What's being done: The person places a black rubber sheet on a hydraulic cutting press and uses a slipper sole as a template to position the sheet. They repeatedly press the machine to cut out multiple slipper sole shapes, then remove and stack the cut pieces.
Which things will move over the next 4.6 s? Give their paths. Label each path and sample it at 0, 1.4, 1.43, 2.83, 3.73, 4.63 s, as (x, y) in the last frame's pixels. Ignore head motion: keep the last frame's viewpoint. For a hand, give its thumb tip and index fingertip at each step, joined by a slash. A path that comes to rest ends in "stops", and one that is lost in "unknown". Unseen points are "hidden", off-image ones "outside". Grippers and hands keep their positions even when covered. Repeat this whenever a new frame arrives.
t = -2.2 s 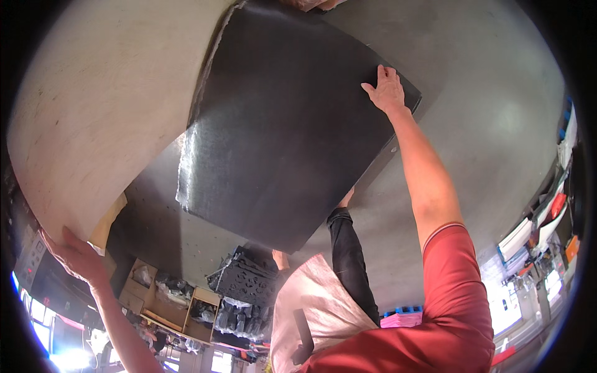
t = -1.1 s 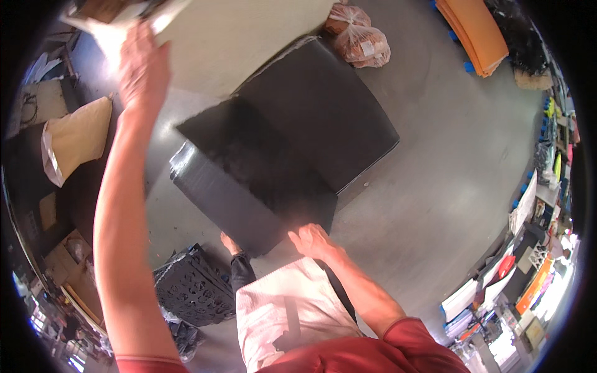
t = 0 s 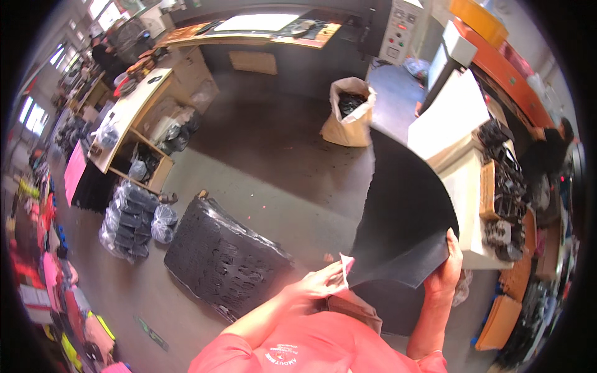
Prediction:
black rubber sheet: (406, 210) (344, 45) (336, 44) (249, 59) (261, 50) (272, 42)
left hand: (345, 288)/(348, 264) (255, 89)/(259, 87) (252, 88)/(255, 87) (191, 63)/(196, 63) (218, 37)/(219, 39) (229, 32)/(230, 28)
right hand: (449, 229)/(437, 221) outside outside (281, 67)/(284, 74) (305, 40)/(309, 43) (310, 35)/(319, 38)

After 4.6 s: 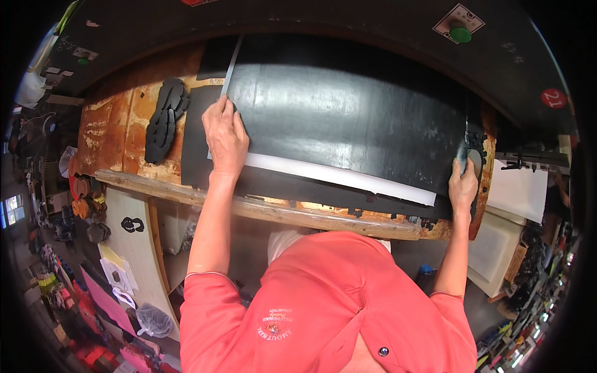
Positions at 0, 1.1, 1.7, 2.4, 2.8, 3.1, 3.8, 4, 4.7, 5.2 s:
black rubber sheet: (350, 112) (359, 125) (333, 116) stops
sole-shaped metal cutting die: (474, 163) (469, 175) (417, 149) (248, 89) (229, 78) (224, 77) (213, 122) stops
wooden sliding press table: (285, 140) (285, 140) (285, 140) (285, 140) (285, 140) (285, 140) (280, 152) (276, 152) (268, 146) (260, 141)
left hand: (235, 114)/(228, 99) (236, 119)/(227, 105) (247, 121)/(237, 105) (239, 137)/(232, 108) (232, 137)/(227, 106) (233, 138)/(228, 107) (238, 169)/(233, 175) (233, 159)/(228, 167) (236, 152)/(229, 161) (250, 172)/(245, 178)
right hand: (457, 159)/(463, 156) (451, 192)/(473, 177) (407, 177)/(430, 143) (266, 133)/(271, 94) (240, 116)/(254, 84) (235, 115)/(254, 83) (456, 113)/(448, 114) (430, 136)/(425, 142) (366, 164)/(371, 172) (364, 161)/(364, 164)

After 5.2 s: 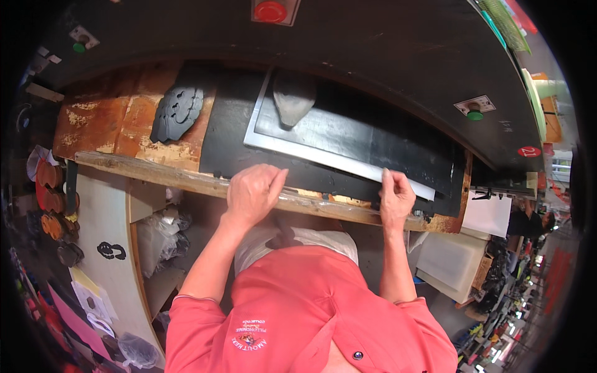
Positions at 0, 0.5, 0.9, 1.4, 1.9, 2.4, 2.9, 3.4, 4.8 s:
sole-shaped metal cutting die: (294, 98) (309, 63) (348, 71) (353, 73) (351, 80) (351, 86) (349, 87) (359, 90) (329, 128)
wooden sliding press table: (275, 145) (278, 130) (278, 130) (278, 130) (278, 130) (278, 130) (278, 130) (278, 130) (306, 171)
black cut rubber sole piece: hidden hidden (336, 109) (328, 107) (301, 102) (226, 114) (143, 69) (182, 113) (173, 110)
left hand: (283, 171)/(275, 177) (275, 127)/(280, 102) (323, 125)/(313, 98) (344, 103)/(330, 102) (287, 89)/(291, 98) (218, 77)/(223, 85) (135, 49)/(144, 49) (168, 103)/(167, 109) (284, 177)/(276, 182)
right hand: (382, 170)/(381, 174) (292, 113)/(320, 85) (355, 104)/(347, 89) (354, 103)/(344, 90) (354, 104)/(345, 93) (358, 106)/(347, 94) (357, 105)/(346, 94) (361, 112)/(360, 94) (464, 149)/(458, 152)

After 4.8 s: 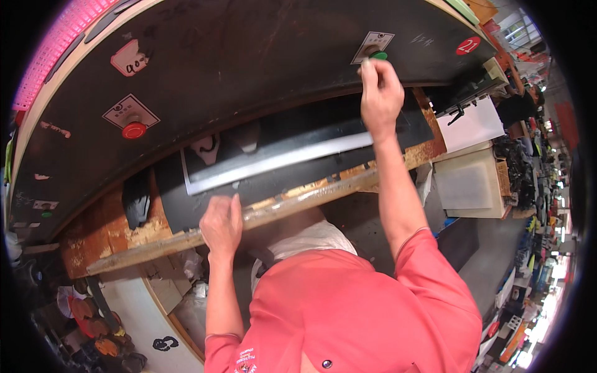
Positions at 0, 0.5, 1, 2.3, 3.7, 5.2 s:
sole-shaped metal cutting die: (246, 136) hidden hidden (276, 95) (278, 99) (286, 97)
wooden sliding press table: (257, 182) (273, 189) (266, 193) (223, 108) (223, 108) (243, 142)
black cut rubber sole piece: hidden hidden hidden (272, 101) (178, 118) (147, 162)
left hand: (235, 197)/(231, 205) (225, 189)/(219, 202) (230, 190)/(224, 203) (300, 123)/(281, 121) (166, 133)/(172, 137) (274, 201)/(271, 199)
right hand: (361, 67)/(360, 74) (329, 148)/(337, 155) (336, 151)/(345, 160) (284, 97)/(279, 92) (288, 100)/(281, 93) (287, 130)/(292, 100)

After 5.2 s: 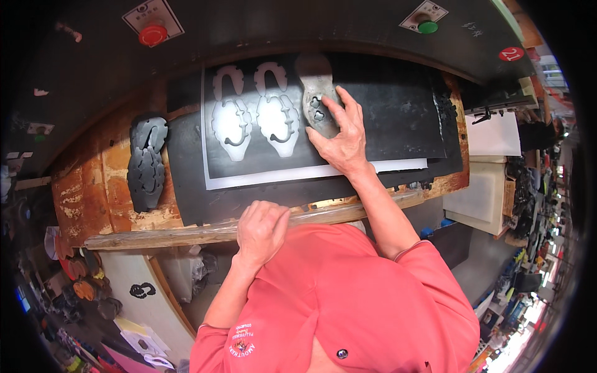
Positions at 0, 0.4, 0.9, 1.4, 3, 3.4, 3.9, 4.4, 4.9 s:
sole-shaped metal cutting die: (317, 93) (319, 114) hidden hidden (343, 94) (352, 94) (356, 94) (356, 94) (363, 94)
wooden sliding press table: (261, 154) (284, 162) (296, 196) (277, 198) (267, 144) stops
black cut rubber sole piece: hidden hidden hidden hidden (321, 108) (323, 107) (180, 130) (158, 154) (145, 169)
left hand: (286, 210)/(285, 209) (283, 202)/(281, 203) (278, 185)/(270, 189) (279, 184)/(269, 190) (318, 112)/(301, 87) (313, 95)/(301, 84) (163, 92)/(158, 74) (145, 149)/(138, 139) (220, 145)/(214, 124)
right hand: (312, 130)/(324, 98) (318, 126)/(335, 97) (399, 132)/(400, 138) (368, 155)/(373, 162) (351, 109)/(347, 86) (361, 112)/(354, 86) (367, 111)/(359, 88) (369, 110)/(359, 88) (363, 112)/(366, 88)

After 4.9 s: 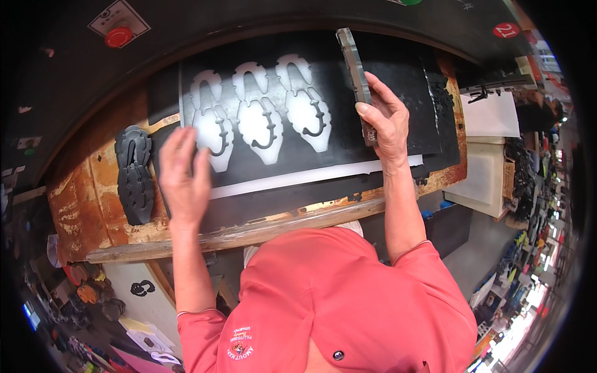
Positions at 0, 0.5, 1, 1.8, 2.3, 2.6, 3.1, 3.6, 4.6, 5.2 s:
black rubber sheet: (312, 107) (311, 117) (300, 120) (301, 114) stops
sole-shaped metal cutting die: (357, 87) (331, 92) (319, 95) (323, 134) (323, 134) (323, 134) (323, 134) (317, 90) (359, 98) (355, 95)
wooden sliding press table: (257, 149) (257, 149) (257, 149) (283, 178) (291, 175) (284, 169) (275, 165) (260, 147) stops
black cut rubber sole piece: hidden hidden hidden hidden hidden hidden hidden hidden (328, 120) (152, 158)
left hand: (202, 152)/(193, 130) (222, 165)/(207, 133) (215, 166)/(202, 138) (256, 199)/(250, 206) (252, 191)/(243, 199) (251, 188)/(242, 197) (259, 197)/(250, 209) (291, 116)/(297, 93) (316, 129)/(316, 128) (150, 190)/(156, 189)
right hand: (358, 106)/(361, 78) (319, 124)/(335, 93) (307, 128)/(322, 93) (425, 93)/(424, 94) (360, 158)/(363, 158) (360, 160)/(361, 161) (364, 163)/(365, 166) (305, 126)/(321, 89) (359, 109)/(351, 85) (365, 109)/(356, 84)

